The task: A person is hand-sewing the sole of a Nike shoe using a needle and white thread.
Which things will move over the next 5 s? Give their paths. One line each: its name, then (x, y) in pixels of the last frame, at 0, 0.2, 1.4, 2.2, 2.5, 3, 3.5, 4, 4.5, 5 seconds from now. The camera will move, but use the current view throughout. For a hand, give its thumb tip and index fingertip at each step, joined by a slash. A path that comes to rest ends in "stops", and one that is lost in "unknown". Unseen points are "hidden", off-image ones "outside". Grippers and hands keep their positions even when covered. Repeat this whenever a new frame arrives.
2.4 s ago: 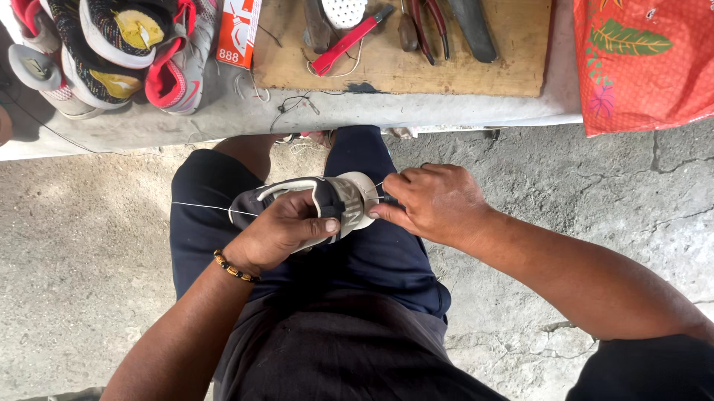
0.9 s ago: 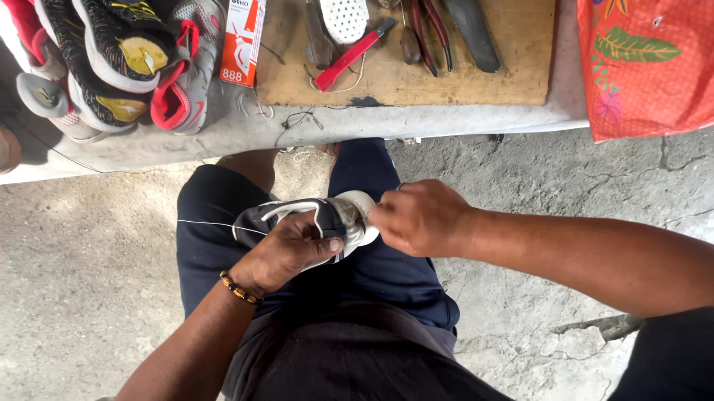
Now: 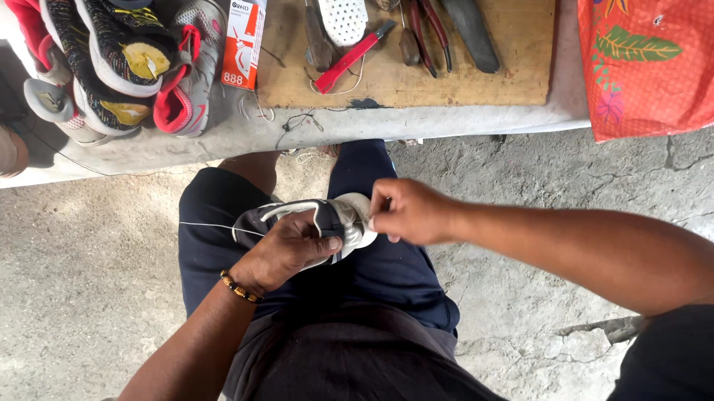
red-handled awl: hidden hidden (396, 219) (422, 228) (427, 220) (406, 230) (403, 233) (408, 234) (400, 221) (398, 222)
left hand: (344, 241)/(349, 233) (344, 242)/(346, 236) (347, 241)/(349, 231) (348, 243)/(349, 231) (347, 246)/(349, 232) (345, 244)/(345, 233) (346, 242)/(345, 235) (344, 242)/(348, 232) (347, 245)/(348, 236) (350, 257)/(349, 247)
right hand: (374, 227)/(378, 221) (373, 229)/(376, 225) (381, 224)/(409, 211) (399, 235)/(402, 205) (399, 224)/(412, 195) (403, 225)/(399, 207) (395, 236)/(383, 220) (399, 231)/(384, 218) (395, 227)/(380, 222) (396, 230)/(380, 226)

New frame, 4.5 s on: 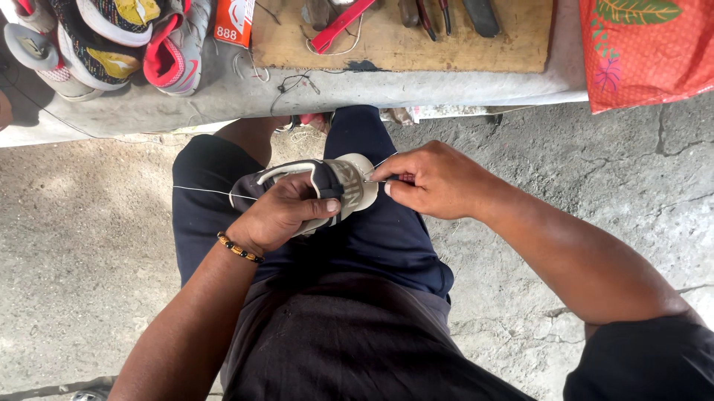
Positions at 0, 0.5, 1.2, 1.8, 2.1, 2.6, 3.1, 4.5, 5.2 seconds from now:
grey and navy Nike shoe: (319, 186) (321, 176) (324, 174) (320, 159) (320, 177) (326, 188) (323, 181) (316, 189) (322, 191)
red-handled awl: (398, 179) (396, 182) (382, 183) (385, 172) (387, 172) (385, 176) (415, 159) (411, 170) (405, 173)
white sewing thread: (218, 192) (218, 192) (218, 192) (218, 192) (280, 184) (239, 190) (235, 187) (381, 164) (386, 167)
left hand: (344, 204)/(345, 195) (347, 216)/(346, 206) (346, 214)/(347, 207) (345, 208)/(352, 189) (278, 187)/(286, 178) (333, 189)/(342, 188) (338, 177)/(339, 179) (235, 177)/(244, 168) (266, 184)/(266, 163)
right hand: (393, 185)/(377, 181) (394, 189)/(377, 186) (382, 193)/(378, 190) (378, 184)/(373, 172) (385, 183)/(385, 166) (382, 185)/(386, 171) (373, 177)/(417, 158) (401, 173)/(397, 162) (407, 176)/(400, 165)

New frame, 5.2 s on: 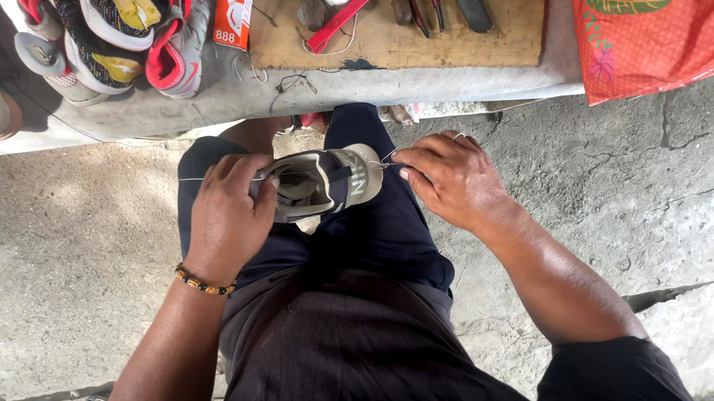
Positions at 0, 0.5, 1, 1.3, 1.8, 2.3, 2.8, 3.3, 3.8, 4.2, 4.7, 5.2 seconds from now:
grey and navy Nike shoe: (318, 182) (315, 200) (315, 200) (315, 200) (315, 200) (321, 178) (321, 182) (321, 184) (320, 182) (324, 179) (317, 179) (312, 177)
red-handled awl: (402, 166) (480, 197) (448, 163) (457, 151) (454, 153) (455, 175) (402, 169) (406, 168) (441, 163) (423, 119) (343, 19) outside
white sewing thread: (384, 163) (420, 161) (450, 140) (445, 135) (301, 150) (397, 161) (389, 164) (384, 166) (396, 155) (212, 176) stops
left hand: (265, 180)/(266, 160) (363, 164)/(370, 143) (442, 122)/(440, 126) (420, 129)/(421, 127) (317, 190)/(318, 189) (357, 201)/(330, 183) (331, 206)/(297, 210) (293, 195)/(270, 225) (279, 186)/(270, 187) (335, 191)/(320, 179) (355, 205)/(344, 184) (348, 202)/(342, 183)
right hand: (404, 169)/(396, 159) (478, 189)/(444, 183) (419, 165)/(434, 177) (419, 148)/(415, 159) (450, 145)/(430, 118) (461, 147)/(446, 173) (360, 183)/(388, 166) (363, 180)/(396, 172) (408, 142)/(410, 149) (410, 116)/(405, 105) (323, 21)/outside outside

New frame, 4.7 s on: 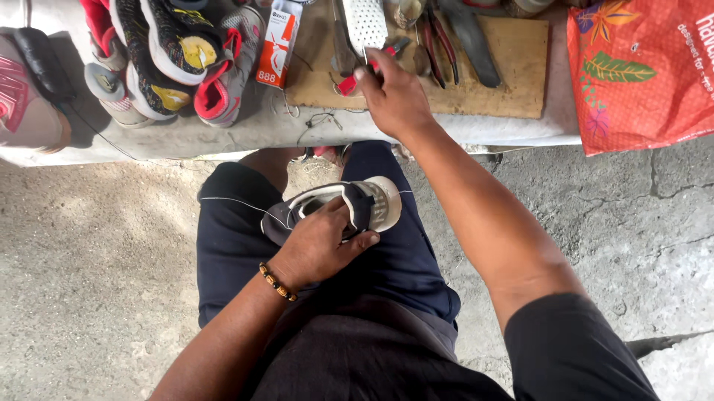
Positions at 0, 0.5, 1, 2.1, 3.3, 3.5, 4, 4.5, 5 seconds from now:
red-handled awl: (374, 71) (362, 27) (389, 31) (401, 47) stops
brown wooden-handled awl: (344, 51) (344, 51) (344, 51) (344, 51) (418, 200) (428, 219) (437, 227) (436, 229) (423, 218)
red utility knife: (355, 80) (355, 80) (355, 80) (379, 62) stops
left hand: (375, 236)/(364, 215) (369, 233)/(362, 215) (369, 234)/(363, 215) (370, 234)/(366, 210) (378, 208)/(365, 212) (369, 218)/(368, 211) (357, 215)/(361, 210) (360, 216)/(365, 212) (359, 222)/(363, 216)
right hand: (357, 72)/(363, 50) (348, 44)/(365, 6) (380, 41)/(390, 31) (365, 88)/(371, 79) (421, 198)/(408, 205) (429, 229)/(410, 201) (431, 230)/(416, 209) (433, 229)/(414, 210) (433, 220)/(410, 209)

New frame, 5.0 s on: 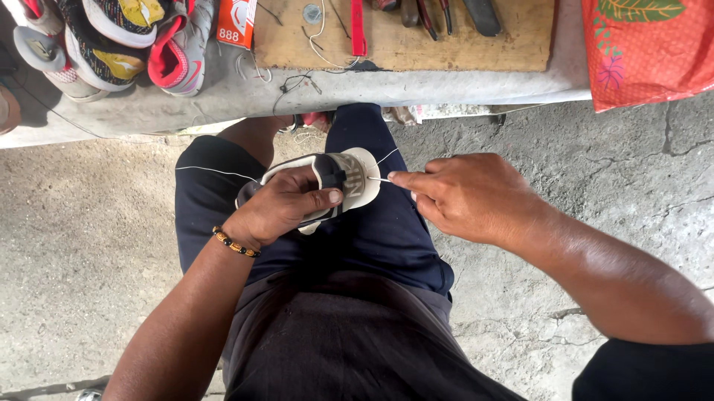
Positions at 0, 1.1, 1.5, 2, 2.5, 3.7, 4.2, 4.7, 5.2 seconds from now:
brown wooden-handled awl: (411, 187) (401, 190) (411, 189) (411, 190) (394, 191) (410, 171) (397, 166) (393, 163) (386, 164)
white sewing thread: (220, 172) (220, 172) (220, 172) (220, 172) (220, 172) (220, 172) (220, 172) (203, 169) (209, 165)
left hand: (340, 195)/(344, 188) (345, 197)/(353, 196) (344, 199)/(354, 198) (343, 198)/(351, 197) (343, 193)/(350, 195) (345, 181)/(349, 182) (321, 187)/(314, 181) (297, 179)/(296, 174) (308, 181)/(302, 172)
right hand: (419, 189)/(395, 178) (416, 192)/(377, 179) (407, 199)/(376, 188) (402, 193)/(377, 183) (404, 197)/(379, 187) (402, 172)/(376, 166) (400, 171)/(393, 162) (398, 170)/(391, 162) (393, 171)/(389, 162)

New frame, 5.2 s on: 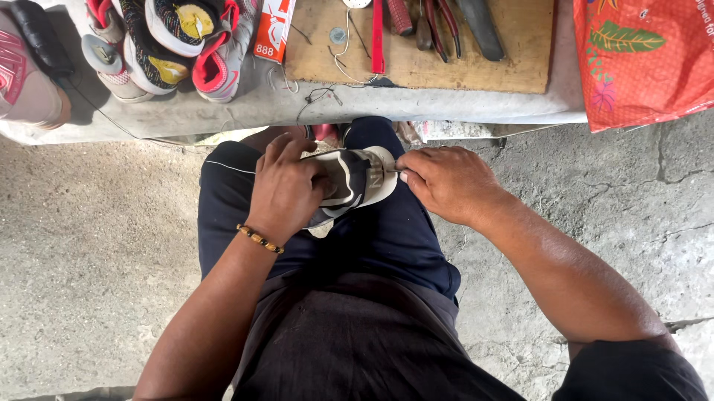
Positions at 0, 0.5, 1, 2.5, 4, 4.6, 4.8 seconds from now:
brown wooden-handled awl: (400, 170) (402, 170) (404, 174) (430, 174) (652, 100) (414, 167) (435, 190)
white sewing thread: (234, 168) (252, 161) (269, 165) (317, 174) (412, 147) (388, 131) (396, 148)
left hand: (327, 185)/(321, 177) (330, 189)/(333, 192) (355, 183)/(364, 180) (268, 176)/(270, 173) (366, 199)/(344, 178) (372, 192)/(346, 182) (374, 192)/(347, 181)
right hand: (408, 175)/(404, 168) (406, 174)/(407, 171) (395, 178)/(409, 174) (409, 176)/(409, 165) outside/(681, 28) (401, 160)/(389, 145) (420, 150)/(414, 171)

